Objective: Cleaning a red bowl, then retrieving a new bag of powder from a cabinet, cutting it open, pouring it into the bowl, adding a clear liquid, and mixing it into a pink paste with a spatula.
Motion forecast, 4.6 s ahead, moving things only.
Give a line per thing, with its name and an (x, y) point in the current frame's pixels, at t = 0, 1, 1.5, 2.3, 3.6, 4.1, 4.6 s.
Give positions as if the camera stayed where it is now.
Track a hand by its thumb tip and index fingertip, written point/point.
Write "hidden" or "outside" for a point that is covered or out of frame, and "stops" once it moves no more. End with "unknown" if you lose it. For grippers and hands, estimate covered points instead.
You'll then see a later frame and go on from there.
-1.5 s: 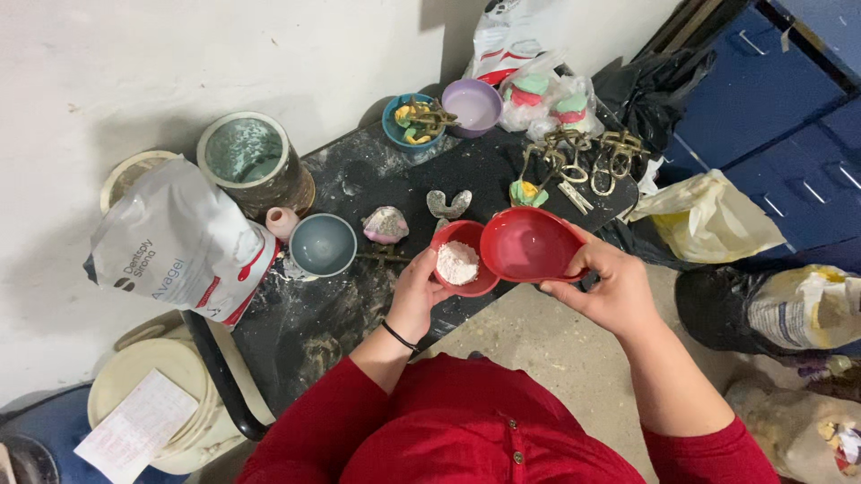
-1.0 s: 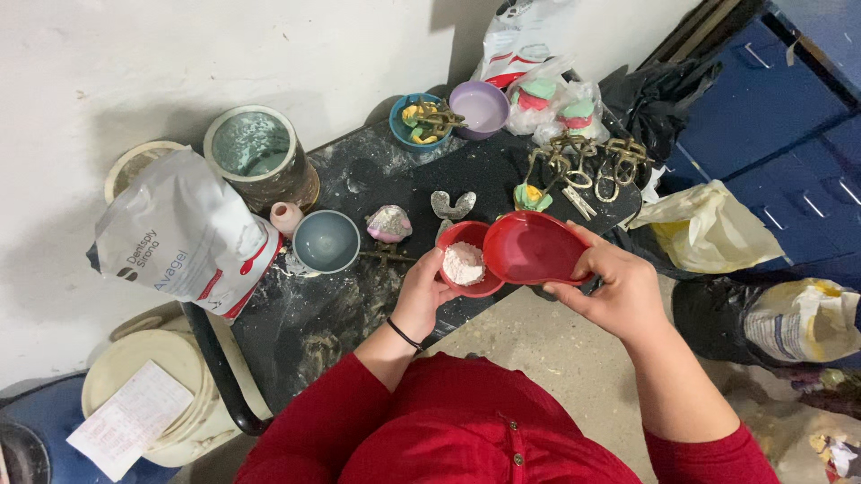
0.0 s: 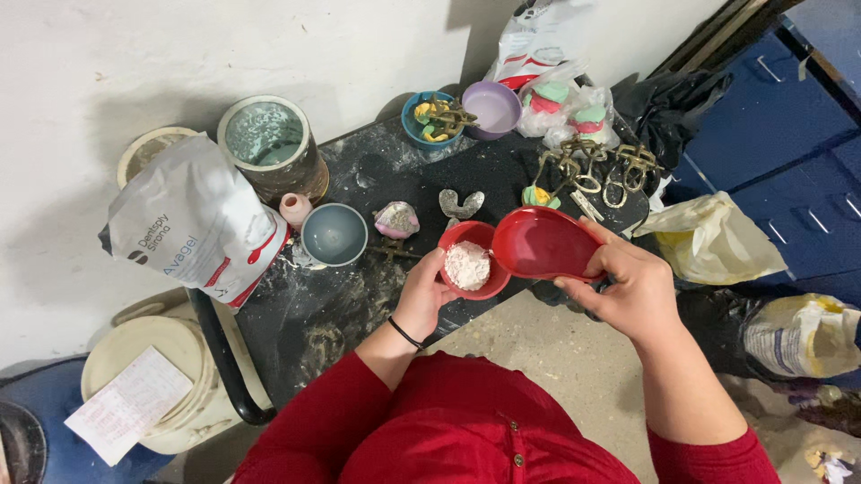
red rubber mixing bowl: (472, 262) (454, 269) (409, 308) (462, 265) (503, 261) (497, 257) (510, 262)
red water bowl: (545, 245) (509, 211) (370, 157) (377, 154) stops
green spatula: hidden hidden (533, 237) (543, 237) (516, 248) (526, 267) (539, 245)
left hand: (445, 254)/(456, 254) (422, 262)/(442, 265) (375, 306)/(404, 295) (439, 271)/(443, 248) (478, 236)/(505, 236) (471, 233)/(497, 233) (486, 235)/(509, 237)
right hand: (561, 285)/(582, 285) (529, 254)/(549, 245) (374, 186)/(392, 184) (555, 257)/(563, 249) (532, 256)/(541, 261) (542, 265)/(545, 274) (546, 250)/(551, 264)

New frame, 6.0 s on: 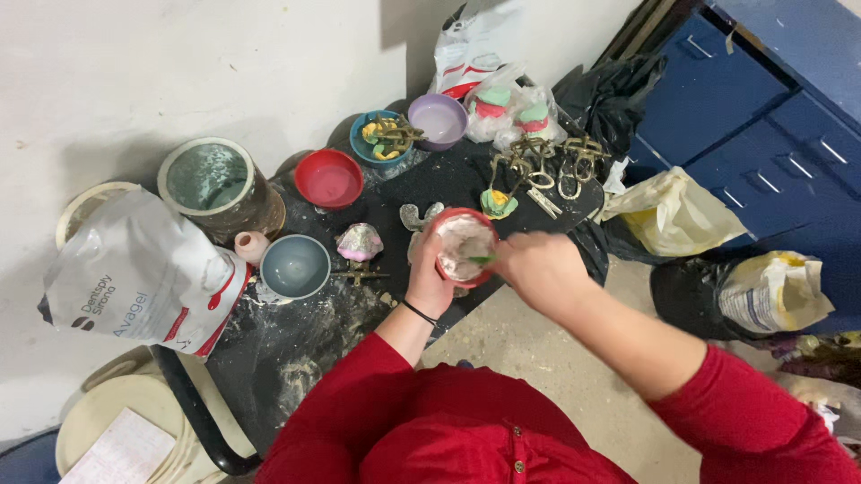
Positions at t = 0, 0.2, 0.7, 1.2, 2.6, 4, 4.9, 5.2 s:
red rubber mixing bowl: (463, 247) (477, 255) (486, 257) (446, 242) (399, 265) (407, 271) (382, 306) (372, 308)
red water bowl: (328, 179) (328, 179) (328, 179) (328, 179) (449, 209) (448, 230) (335, 190) (327, 180)
green spatula: (484, 261) (499, 236) (496, 235) (487, 266) (439, 290) (449, 297) (422, 336) (415, 336)
left hand: (448, 236)/(454, 219) (467, 242)/(474, 222) (466, 232)/(482, 219) (419, 233)/(423, 215) (359, 250)/(384, 239) (374, 254)/(402, 240) (337, 291)/(370, 278) (326, 299)/(359, 283)
right hand: (497, 267)/(513, 265) (511, 241)/(527, 246) (507, 249)/(523, 246) (478, 265)/(485, 250) (471, 250)/(488, 234) (477, 261)/(496, 256) (343, 219)/(360, 207) (332, 211)/(344, 197)

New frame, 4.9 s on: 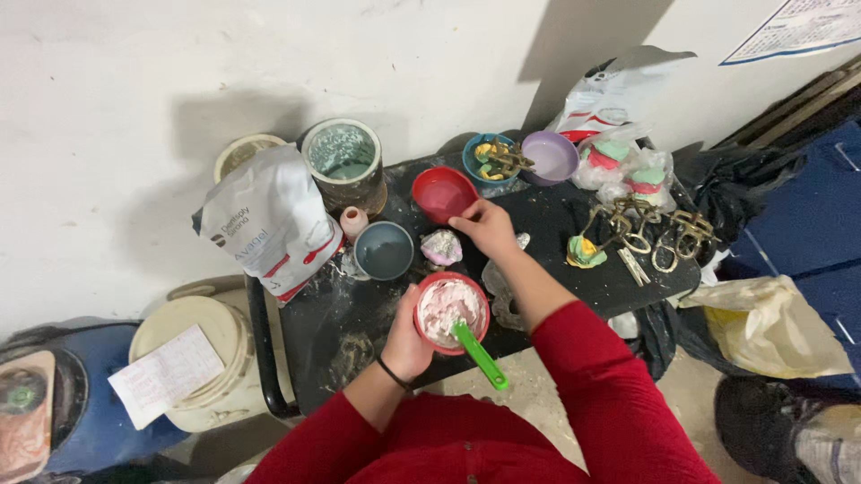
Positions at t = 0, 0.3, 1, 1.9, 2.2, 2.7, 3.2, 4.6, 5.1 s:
red rubber mixing bowl: (451, 313) (441, 312) (539, 303) (580, 317) (593, 339) (577, 299) (578, 297) (593, 312) (597, 327)
green spatula: (479, 355) (473, 353) (564, 322) (618, 330) (619, 307) (618, 314) (597, 303) (636, 295) (634, 304)
left hand: (416, 285)/(447, 284) (404, 290)/(436, 285) (519, 281)/(534, 268) (572, 296)/(586, 280) (608, 300)/(605, 309) (576, 283)/(578, 268) (567, 276)/(573, 266) (602, 300)/(607, 280) (603, 307)/(589, 296)
right hand: (442, 223)/(460, 217) (434, 213)/(447, 204) (575, 347)/(586, 344) (629, 345)/(637, 357) (628, 313)/(632, 309) (620, 333)/(621, 328) (611, 336)/(607, 314) (656, 323)/(644, 303) (654, 324)/(651, 309)

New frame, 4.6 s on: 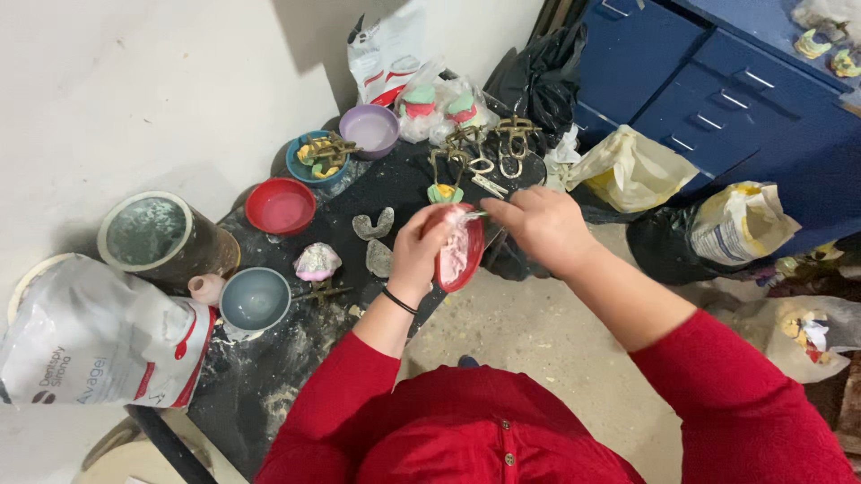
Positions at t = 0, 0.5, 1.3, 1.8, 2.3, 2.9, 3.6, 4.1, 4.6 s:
red rubber mixing bowl: (456, 247) (467, 258) (442, 236) (444, 235) (447, 248) (467, 246) (441, 222) (442, 226) (450, 232)
green spatula: (476, 215) (475, 224) (449, 243) (454, 246) (483, 241) (484, 219) (466, 257) (460, 272) (473, 244)
left hand: (455, 234)/(454, 214) (460, 239)/(449, 235) (426, 226)/(421, 205) (437, 220)/(434, 213) (450, 255)/(443, 219) (456, 261)/(449, 219) (436, 231)/(416, 207) (436, 221)/(425, 196) (453, 230)/(446, 203)
right hand: (501, 229)/(486, 218) (498, 231)/(489, 220) (484, 273)/(462, 248) (484, 279)/(462, 255) (491, 257)/(490, 241) (514, 218)/(497, 210) (471, 271)/(464, 268) (458, 296)/(447, 272) (489, 269)/(481, 248)

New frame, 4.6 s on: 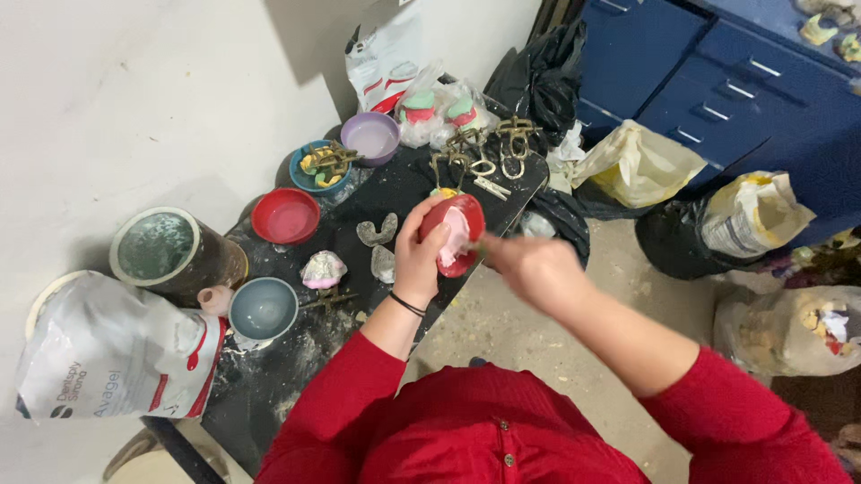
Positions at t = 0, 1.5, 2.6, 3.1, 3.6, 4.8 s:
red rubber mixing bowl: (452, 235) (444, 237) (456, 248) (484, 250) (469, 246) (466, 235)
green spatula: (476, 246) (467, 275) (508, 252) (499, 219) (493, 234) (501, 198)
left hand: (455, 233)/(448, 207) (441, 247)/(418, 214) (444, 229)/(450, 219) (468, 272)/(471, 222) (455, 238)/(458, 211) (465, 230)/(460, 200)
right hand: (493, 271)/(484, 250) (475, 283)/(470, 291) (535, 264)/(527, 251) (523, 227)/(512, 217) (521, 250)/(516, 239) (530, 217)/(516, 199)

